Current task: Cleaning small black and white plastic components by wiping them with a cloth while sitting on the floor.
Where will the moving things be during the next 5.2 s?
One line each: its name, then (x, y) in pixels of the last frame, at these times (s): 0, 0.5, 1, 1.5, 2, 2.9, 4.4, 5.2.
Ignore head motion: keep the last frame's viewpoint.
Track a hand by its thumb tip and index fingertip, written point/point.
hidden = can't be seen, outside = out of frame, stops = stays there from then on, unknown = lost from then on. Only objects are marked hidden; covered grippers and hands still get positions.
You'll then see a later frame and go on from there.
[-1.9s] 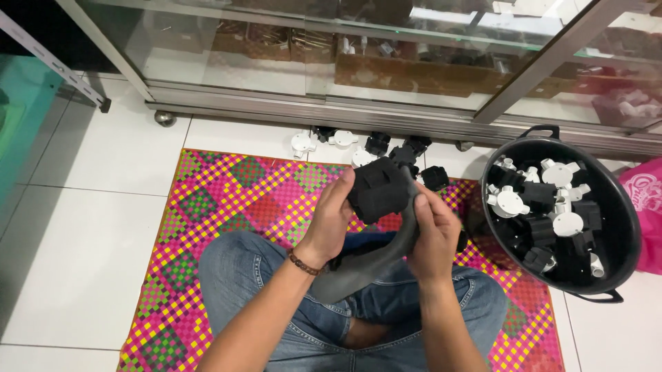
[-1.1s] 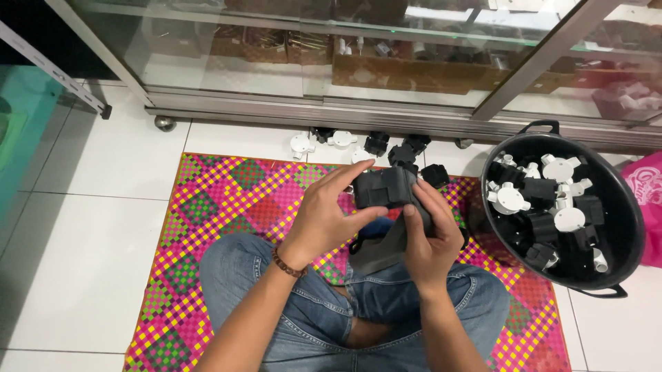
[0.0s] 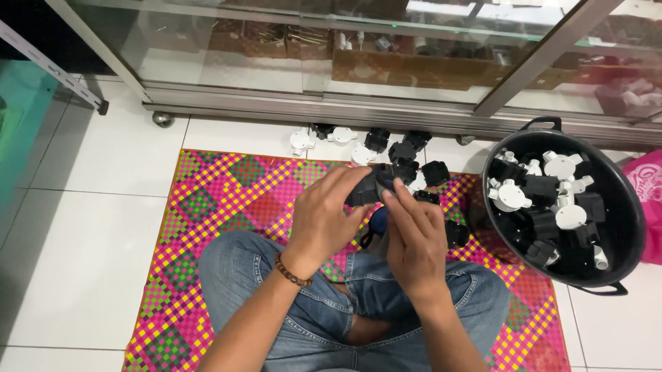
left hand: (371, 207)/(372, 166) (372, 214)/(377, 174) (378, 215)/(375, 176) (385, 212)/(373, 171) (380, 212)/(379, 171) (378, 202)/(368, 161) (365, 206)/(370, 166) (370, 215)/(377, 176)
right hand: (393, 209)/(384, 189) (400, 206)/(394, 186) (402, 204)/(394, 183) (416, 208)/(415, 188) (405, 198)/(401, 175) (426, 202)/(427, 177) (395, 211)/(381, 189) (394, 203)/(393, 187)

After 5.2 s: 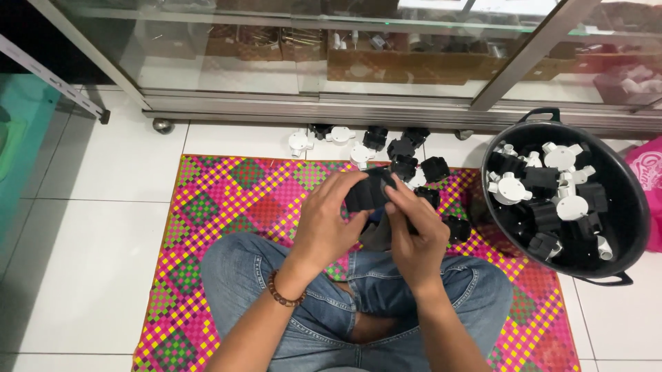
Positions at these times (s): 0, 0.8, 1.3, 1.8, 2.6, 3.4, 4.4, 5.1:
grey wiping cloth: (378, 234) (386, 233) (389, 243) (385, 235) (374, 255) (382, 229) (379, 228) (381, 245)
left hand: (365, 213)/(369, 174) (368, 213)/(370, 174) (368, 211)/(360, 172) (377, 210)/(361, 167) (365, 205)/(362, 166) (367, 215)/(372, 177) (362, 210)/(352, 172) (364, 222)/(374, 182)
right hand: (388, 200)/(385, 185) (405, 196)/(395, 181) (413, 199)/(402, 183) (398, 200)/(400, 178) (393, 206)/(384, 185) (405, 189)/(401, 169) (398, 193)/(394, 182) (387, 203)/(384, 188)

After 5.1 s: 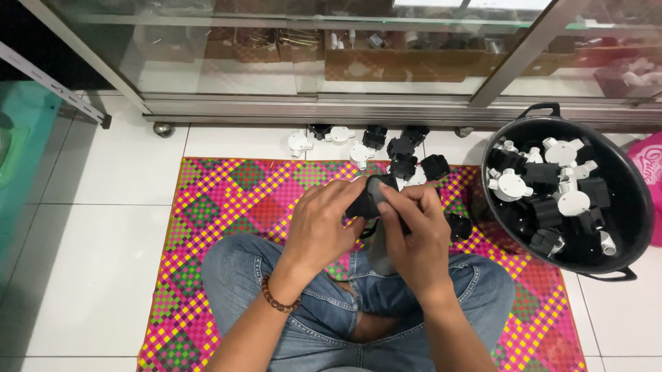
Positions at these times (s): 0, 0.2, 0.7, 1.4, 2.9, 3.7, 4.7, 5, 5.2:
grey wiping cloth: (379, 243) (378, 246) (379, 233) (377, 236) (380, 234) (374, 234) (384, 237) (385, 227) (384, 233)
left hand: (362, 220)/(370, 180) (350, 215)/(355, 172) (356, 218)/(367, 178) (350, 209)/(351, 171) (354, 220)/(359, 180) (362, 222)/(355, 177) (353, 220)/(356, 182) stops
right hand: (383, 201)/(380, 186) (384, 212)/(379, 202) (390, 197)/(383, 184) (386, 206)/(377, 194) (394, 186)/(393, 174) (392, 194)/(388, 179) (399, 194)/(390, 187) stops

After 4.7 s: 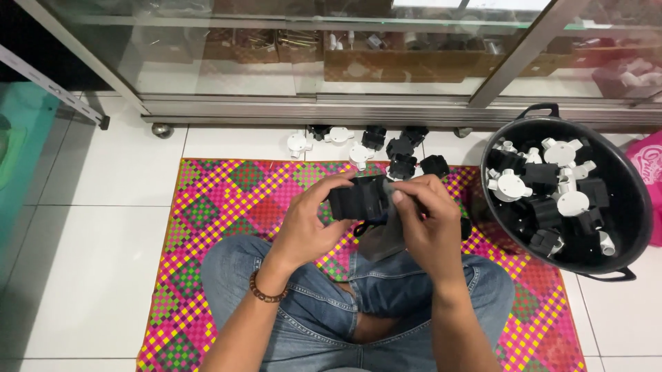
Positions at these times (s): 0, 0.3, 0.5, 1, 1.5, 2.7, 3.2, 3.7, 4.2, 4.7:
black plastic junction box: (358, 200) (359, 202) (359, 201) (352, 188) (346, 175) (351, 187) (360, 193) (361, 199) (352, 184) (348, 177)
grey wiping cloth: (382, 235) (383, 225) (382, 231) (387, 226) (372, 247) (364, 240) (362, 240) (374, 237) (369, 237) (366, 231)
left hand: (352, 219)/(354, 180) (351, 223)/(357, 184) (354, 221)/(355, 184) (358, 213)/(345, 175) (353, 200)/(333, 165) (346, 194)/(337, 161) (362, 219)/(343, 156) (367, 227)/(359, 170) (343, 209)/(359, 170) (352, 207)/(341, 161)
right hand: (396, 192)/(388, 185) (397, 192)/(389, 185) (397, 191)/(389, 186) (380, 205)/(380, 184) (383, 207)/(392, 192) (377, 212)/(381, 195) (399, 203)/(396, 191) (388, 210)/(386, 190) (362, 225)/(366, 187) (370, 213)/(359, 187)

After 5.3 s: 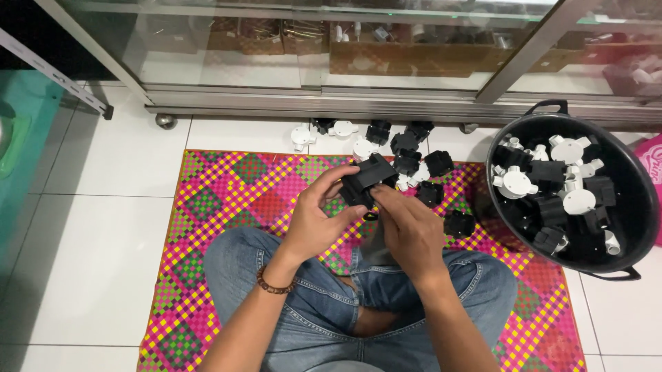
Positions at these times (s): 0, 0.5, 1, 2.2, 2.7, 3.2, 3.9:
black plastic junction box: (367, 178) (365, 176) (366, 173) (365, 171) (357, 170) stops
grey wiping cloth: (374, 245) (361, 245) (358, 245) (360, 230) (359, 233) (348, 239) (358, 242)
left hand: (366, 212)/(357, 169) (366, 206)/(355, 168) (369, 202)/(356, 164) (356, 193)/(336, 149) (356, 188)/(338, 158) stops
right hand: (378, 202)/(371, 191) (375, 209)/(367, 186) (375, 207)/(368, 185) (371, 201)/(362, 181) (364, 204)/(350, 188) (365, 203)/(355, 182) (351, 210)/(352, 183)

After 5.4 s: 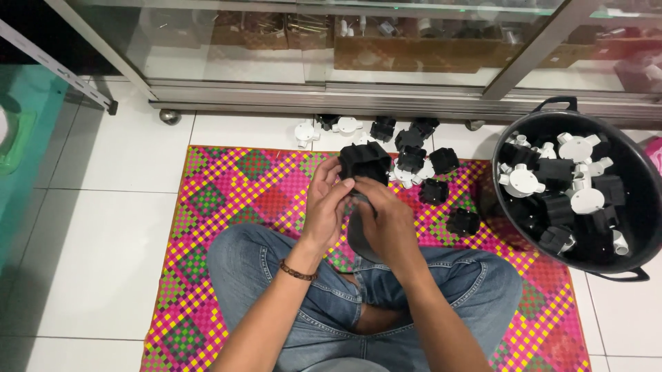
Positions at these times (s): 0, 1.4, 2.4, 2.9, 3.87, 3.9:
grey wiping cloth: (359, 234) (354, 234) (359, 217) (353, 238) (361, 216) (361, 216)
right hand: (357, 202)/(351, 185) (370, 196)/(362, 178) (356, 202)/(349, 185) (350, 205)/(345, 188) (356, 202)/(353, 189) (356, 202)/(353, 190)

